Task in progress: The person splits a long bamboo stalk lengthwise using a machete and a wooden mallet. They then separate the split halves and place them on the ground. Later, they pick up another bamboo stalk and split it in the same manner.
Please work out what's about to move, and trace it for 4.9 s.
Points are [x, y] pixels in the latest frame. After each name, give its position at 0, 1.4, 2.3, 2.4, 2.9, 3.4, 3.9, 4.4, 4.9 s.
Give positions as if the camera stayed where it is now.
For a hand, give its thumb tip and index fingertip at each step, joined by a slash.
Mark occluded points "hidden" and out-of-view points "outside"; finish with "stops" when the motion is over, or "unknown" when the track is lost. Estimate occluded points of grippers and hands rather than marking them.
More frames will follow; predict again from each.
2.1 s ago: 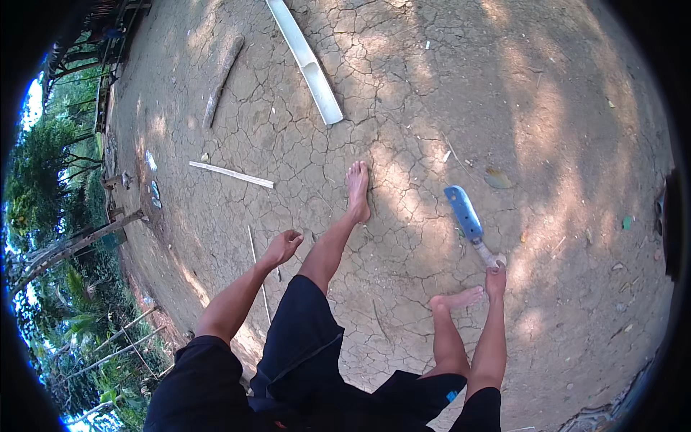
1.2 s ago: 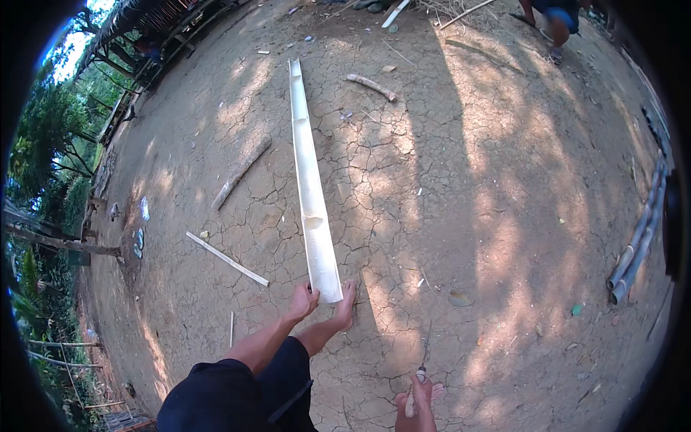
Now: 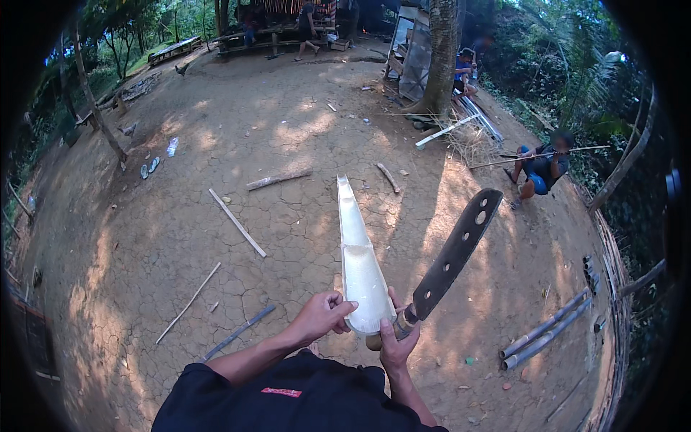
machete with perforated blade: [443, 270] [430, 242] [411, 256] [411, 261] [432, 267] [439, 269] [483, 225] [480, 223] [478, 222]
long half-split bamboo stalk: [358, 254] [409, 224] [434, 244] [439, 247] [458, 256] [470, 255] [462, 215] [448, 196] [448, 201]
left hand: [356, 303]/[345, 314] [408, 239]/[390, 219] [404, 260]/[398, 240] [405, 264]/[400, 243] [420, 272]/[423, 251] [431, 273]/[434, 250] [458, 227]/[452, 200] [451, 210]/[440, 182] [454, 215]/[440, 191]
right hand: [383, 320]/[396, 306] [412, 310]/[419, 309] [416, 323]/[422, 322] [415, 326]/[422, 323] [432, 330]/[438, 331] [438, 330]/[444, 332] [469, 283]/[467, 286] [472, 273]/[465, 276] [470, 274]/[460, 277]

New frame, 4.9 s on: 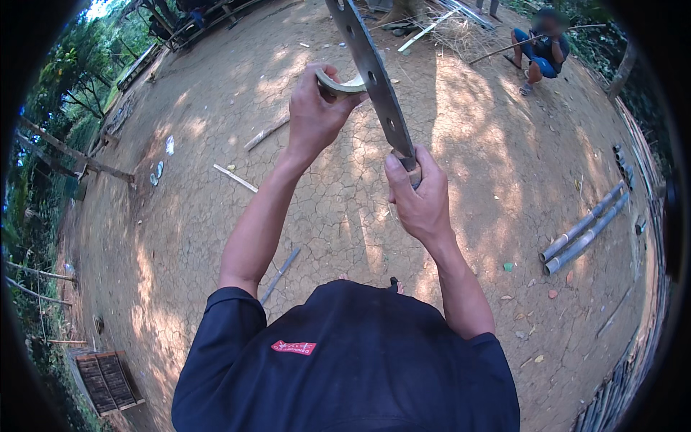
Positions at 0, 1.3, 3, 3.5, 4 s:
machete with perforated blade: [381, 92] [397, 100] [401, 46] [391, 33] [416, 16]
long half-split bamboo stalk: [343, 83] [366, 100] [356, 48] [345, 39] [362, 25]
left hand: [366, 96]/[335, 77] [378, 116]/[355, 89] unknown
right hand: [385, 158]/[392, 167] [405, 170]/[409, 185] [391, 78]/[395, 109] [394, 60]/[394, 90] [406, 48]/[406, 73]

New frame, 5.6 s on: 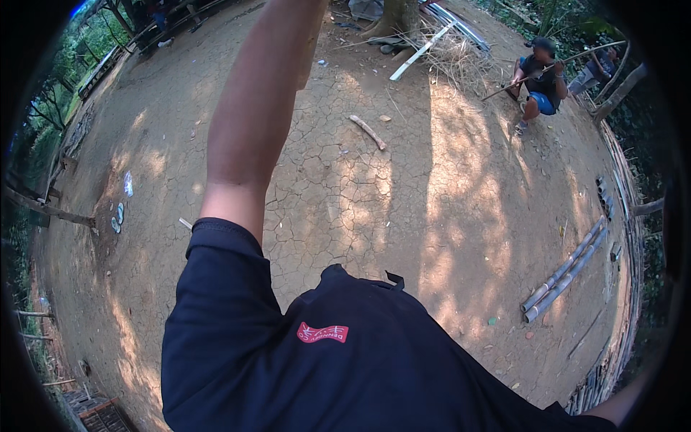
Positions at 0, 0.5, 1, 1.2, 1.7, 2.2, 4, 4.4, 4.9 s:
machete with perforated blade: hidden hidden hidden outside outside outside [360, 77] [140, 189] [70, 190]
long half-split bamboo stalk: hidden outside outside outside [385, 13] [372, 11] hidden [234, 127] [223, 99]

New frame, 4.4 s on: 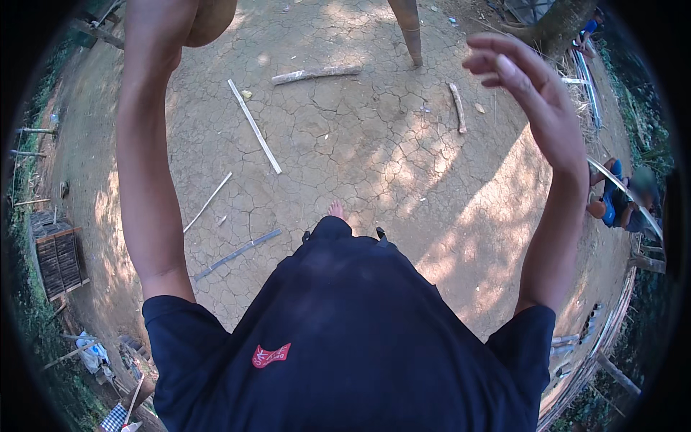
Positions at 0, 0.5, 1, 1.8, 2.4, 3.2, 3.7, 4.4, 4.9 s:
machete with perforated blade: [212, 19] [123, 7] [114, 19] [158, 33] hidden hidden hidden hidden hidden
long half-split bamboo stalk: [406, 22] outside [266, 43] [268, 35] hidden hidden outside outside outside
thick wooden stick mallet: [316, 73] [316, 73] [316, 73] [313, 68] [280, 10] outside hidden hidden outside
right hand: [504, 60]/[470, 46] [398, 155]/[396, 161] [312, 76]/[311, 81] [305, 65]/[307, 73] [215, 50]/[229, 54] unknown

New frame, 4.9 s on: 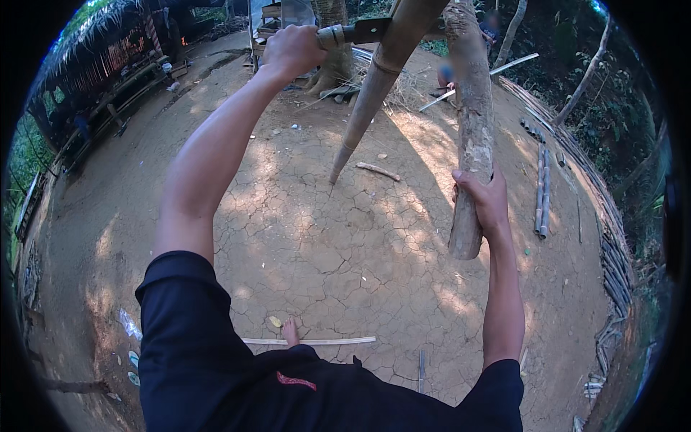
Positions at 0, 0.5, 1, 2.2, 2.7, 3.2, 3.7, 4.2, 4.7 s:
machete with perforated blade: [374, 30] [366, 24] [357, 39] [322, 34] [336, 19] [342, 5] outside outside outside
long half-split bamboo stalk: [378, 84] [375, 83] [360, 96] [329, 68] [341, 63] [351, 48] [349, 37] [346, 34] [341, 33]
thick wooden stick mallet: [474, 124] [524, 127] [585, 137] [399, 82] [406, 67] [402, 46] [446, 12] [400, 34] [393, 37]
left hand: [324, 50]/[314, 41] [317, 49]/[306, 40] [315, 62]/[303, 54] [287, 49]/[283, 44] [309, 36]/[303, 23] [319, 18]/[316, 5] [323, 5]/outside [321, 2]/outside [309, 6]/outside

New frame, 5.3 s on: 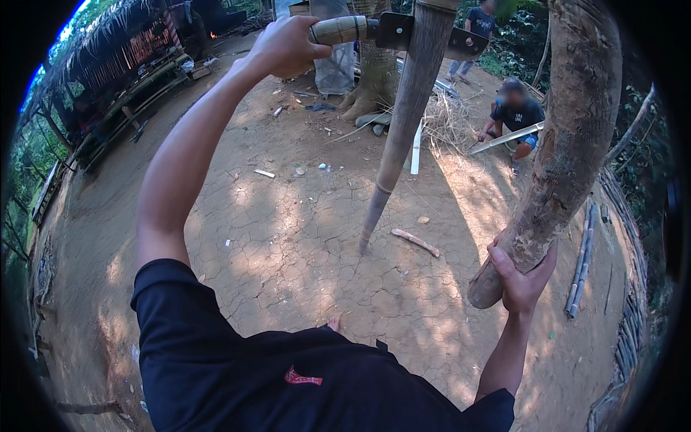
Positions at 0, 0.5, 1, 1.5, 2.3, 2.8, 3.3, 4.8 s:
machete with perforated blade: [397, 31] [407, 41] [416, 45] [409, 50] [423, 55] [400, 46] [411, 54] [418, 88]
long half-split bamboo stalk: [404, 127] [412, 137] [410, 143] [409, 146] [415, 137] [402, 132] [414, 131] [423, 148]
thick wooden stick mallet: [570, 151] [489, 146] [493, 158] [487, 172] [534, 172] [624, 226] [528, 166] [610, 194]
left hand: [320, 54]/[317, 36] [353, 63]/[342, 46] [354, 75]/[345, 58] [359, 81]/[345, 65] [363, 86]/[356, 68] [360, 68]/[348, 53] [365, 64]/[356, 49] [377, 105]/[367, 89]
right hand: [490, 250]/[523, 214] [467, 259]/[496, 193] [466, 266]/[500, 203] [464, 275]/[501, 219] [496, 256]/[526, 208] unknown

